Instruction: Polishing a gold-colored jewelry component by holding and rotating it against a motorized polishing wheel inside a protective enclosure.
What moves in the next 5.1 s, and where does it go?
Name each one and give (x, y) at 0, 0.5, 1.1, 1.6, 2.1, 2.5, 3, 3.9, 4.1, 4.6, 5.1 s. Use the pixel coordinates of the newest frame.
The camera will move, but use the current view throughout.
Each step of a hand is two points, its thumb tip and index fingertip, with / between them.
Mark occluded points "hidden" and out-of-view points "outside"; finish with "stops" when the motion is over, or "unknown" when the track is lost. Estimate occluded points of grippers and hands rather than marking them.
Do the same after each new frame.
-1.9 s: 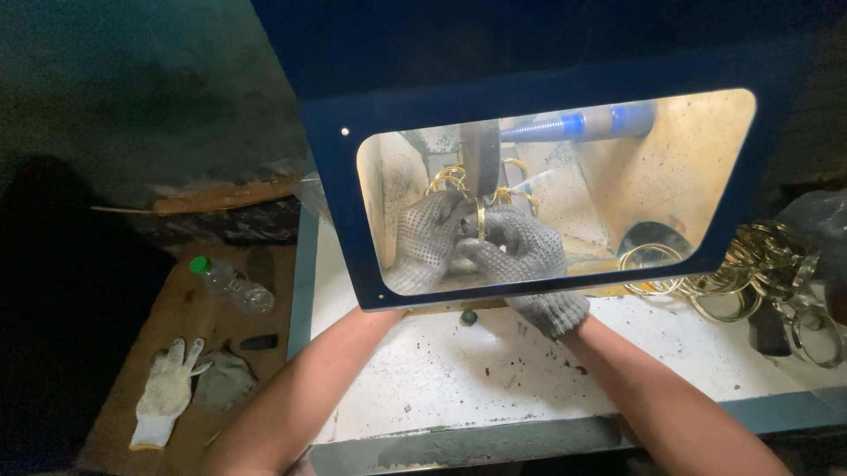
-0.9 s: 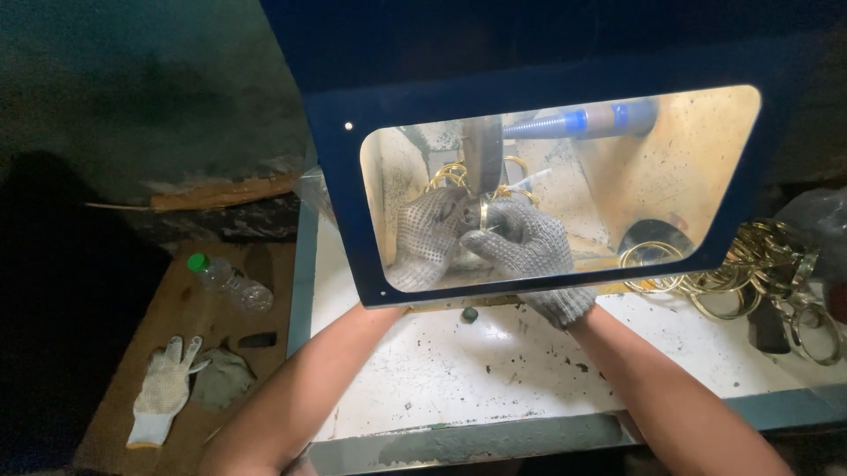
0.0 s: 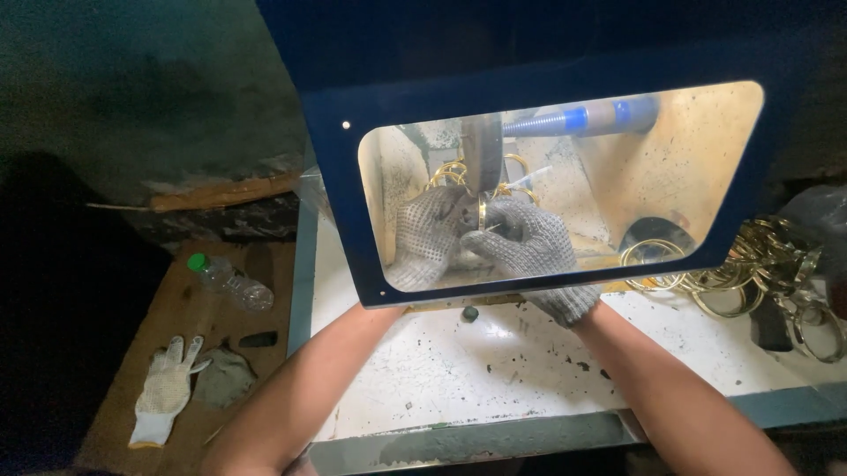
gold bangle: (482, 216) (481, 216) (479, 216) (479, 217) (478, 218) (482, 214) (507, 295) (648, 278) (643, 277) (652, 286) (654, 283)
left hand: (468, 199)/(470, 194) (471, 194)/(473, 191) (472, 193)/(473, 194) (471, 195)/(473, 191) (467, 195)/(470, 190) (462, 197)/(467, 191) (453, 215)/(454, 217) (471, 229)/(466, 228) (469, 235)/(463, 234) (445, 222)/(447, 198) (427, 220)/(416, 191)
right hand: (457, 228)/(471, 215) (455, 228)/(470, 215) (453, 229)/(468, 217) (449, 224)/(469, 210) (446, 227)/(468, 211) (455, 226)/(467, 215) (523, 281)/(520, 285) (655, 268)/(678, 265) (660, 259)/(683, 266) (697, 277)/(681, 269) (687, 274)/(678, 303)

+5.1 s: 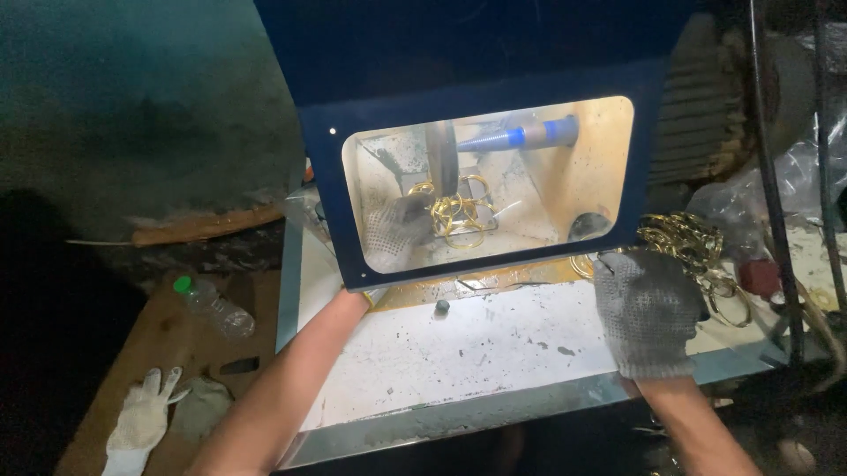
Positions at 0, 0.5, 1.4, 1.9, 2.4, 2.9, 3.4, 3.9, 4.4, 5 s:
gold bangle: (422, 194) (422, 194) (432, 205) (432, 207) (434, 222) (438, 224) stops
left hand: (401, 233)/(390, 210) (385, 234)/(376, 211) (426, 206)/(417, 182) (431, 202)/(427, 180) (436, 204)/(419, 201) (424, 212)/(411, 216) (442, 218)/(422, 201) (457, 228)/(439, 198) (443, 214)/(427, 203) (437, 202)/(426, 204)
right hand: (609, 254)/(606, 280) (583, 269)/(589, 256) (429, 230)/(428, 219) (440, 233)/(439, 227) (441, 232)/(439, 231) (439, 228)/(435, 228) (444, 234)/(443, 237) (449, 234)/(449, 234) (452, 224)/(447, 222) (449, 231)/(443, 239)

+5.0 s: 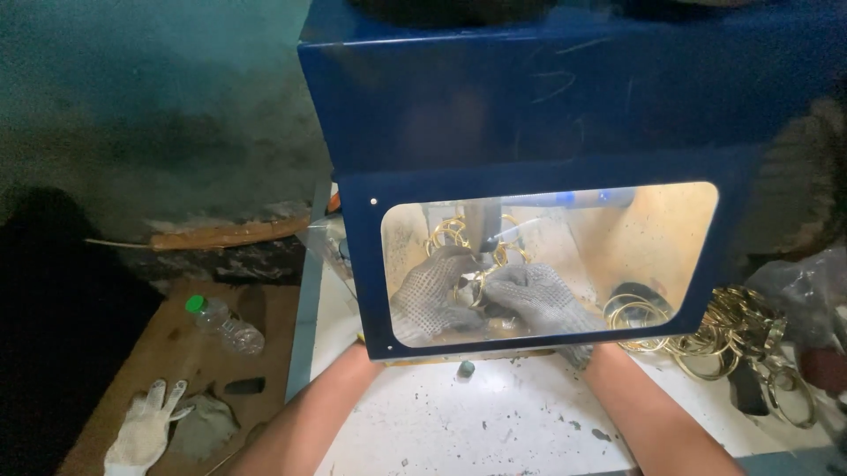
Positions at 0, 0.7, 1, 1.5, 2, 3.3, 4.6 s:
gold bangle: (472, 283) (471, 288) (470, 282) (459, 279) (471, 265) (476, 268) (477, 273)
left hand: (474, 257)/(458, 251) (471, 266)/(458, 248) (470, 265)/(460, 245) (465, 270)/(462, 247) (474, 266)/(467, 235) (474, 272)/(475, 262) (471, 265)/(455, 260)
right hand: (482, 285)/(474, 290) (474, 287)/(479, 281) (476, 283)/(483, 277) (478, 277)/(480, 265) (474, 288)/(474, 287) (469, 288)/(471, 286) (491, 255)/(484, 258)

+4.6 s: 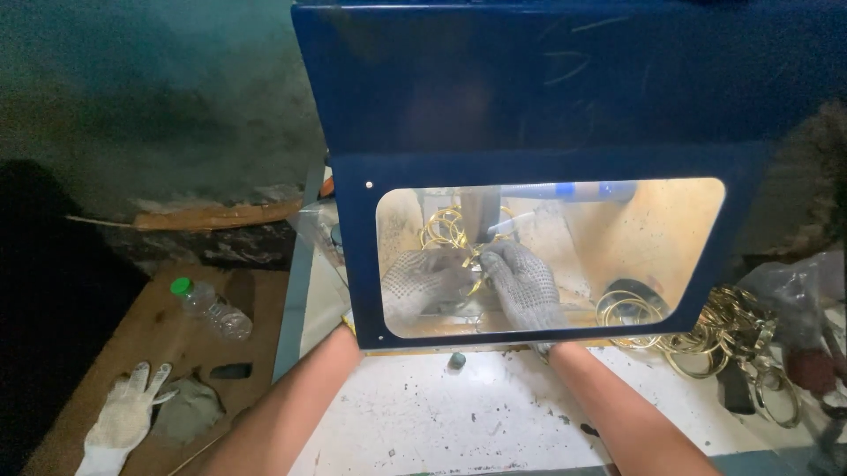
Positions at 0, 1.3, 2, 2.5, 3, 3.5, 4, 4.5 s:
left hand: (468, 260)/(451, 254) (406, 296)/(401, 283) (411, 307)/(407, 293) (413, 315)/(410, 302) (467, 292)/(462, 277) (473, 296)/(468, 284) (446, 252)/(461, 237) (448, 245)/(457, 229)
right hand: (489, 250)/(481, 253) (479, 273)/(469, 279) (479, 270)/(477, 267) (477, 266)/(471, 266) (469, 277)/(466, 283) (470, 268)/(474, 270) (477, 259)/(481, 253) (477, 253)/(477, 252)

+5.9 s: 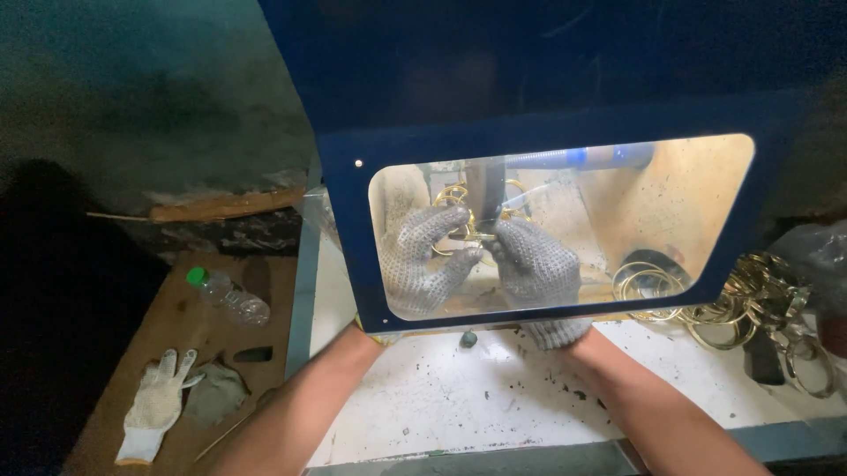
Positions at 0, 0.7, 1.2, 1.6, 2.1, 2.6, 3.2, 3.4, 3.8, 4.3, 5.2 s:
gold bangle: (466, 242) (470, 240) (473, 238) (474, 237) (470, 235) (465, 234) (462, 219) stops
small green polishing compound piece: (467, 340) (467, 340) (467, 340) (467, 340) (467, 340) (467, 340) (471, 341) (469, 339) (457, 337) (473, 267) (489, 236)
left hand: (492, 248)/(463, 208) (485, 247)/(476, 203) (475, 259)/(474, 210) (471, 226)/(448, 179) (464, 216)/(448, 175) (454, 204)/(441, 176) (447, 208)/(434, 170) (448, 212)/(436, 170) (448, 213)/(436, 171) (457, 206)/(439, 168) (463, 209)/(441, 177)
right hand: (489, 225)/(492, 221) (489, 235)/(492, 226) (484, 241)/(487, 228) (481, 237)/(483, 228) (484, 227)/(486, 226) (477, 225)/(482, 225) (483, 299)/(478, 286) (474, 315)/(465, 300) (467, 357)/(446, 328) (454, 274)/(458, 245) (477, 236)/(487, 207)

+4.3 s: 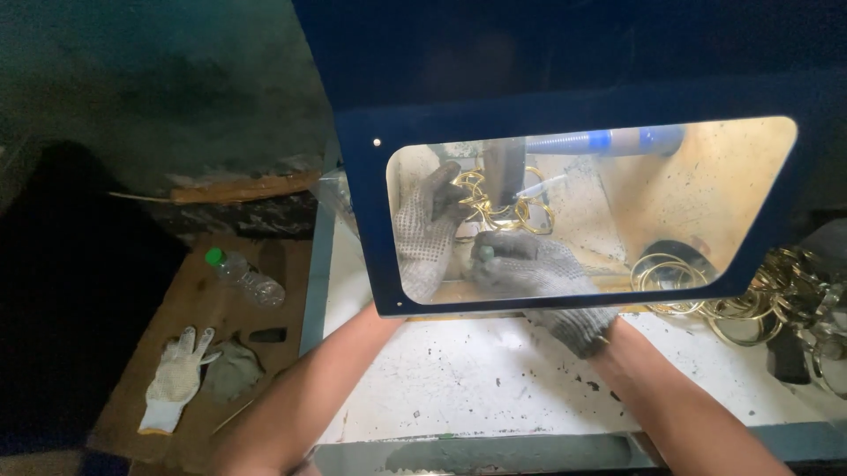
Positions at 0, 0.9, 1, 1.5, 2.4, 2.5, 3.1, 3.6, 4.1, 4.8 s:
gold bangle: (478, 202) (475, 203) (474, 201) (474, 200) (480, 205) (479, 203) (479, 205) (479, 203) (485, 215) (489, 230)
small green polishing compound piece: (486, 253) (503, 222) (505, 213) (503, 213) (519, 209) (520, 206) hidden hidden hidden hidden
left hand: (471, 191)/(454, 151) (477, 193)/(456, 160) (475, 189)/(456, 155) (474, 201)/(453, 161) (482, 191)/(461, 155) (479, 192)/(462, 154) (462, 199)/(455, 165) (449, 187)/(460, 162) (448, 188)/(462, 173) (497, 214)/(485, 191)
right hand: (466, 259)/(472, 230) (490, 222)/(502, 193) (499, 219)/(518, 193) (491, 201)/(501, 182) (514, 200)/(543, 181) (513, 211)/(538, 184) (465, 321)/(457, 284) (507, 253)/(510, 234) (489, 224)/(494, 216) (487, 227)/(495, 217)

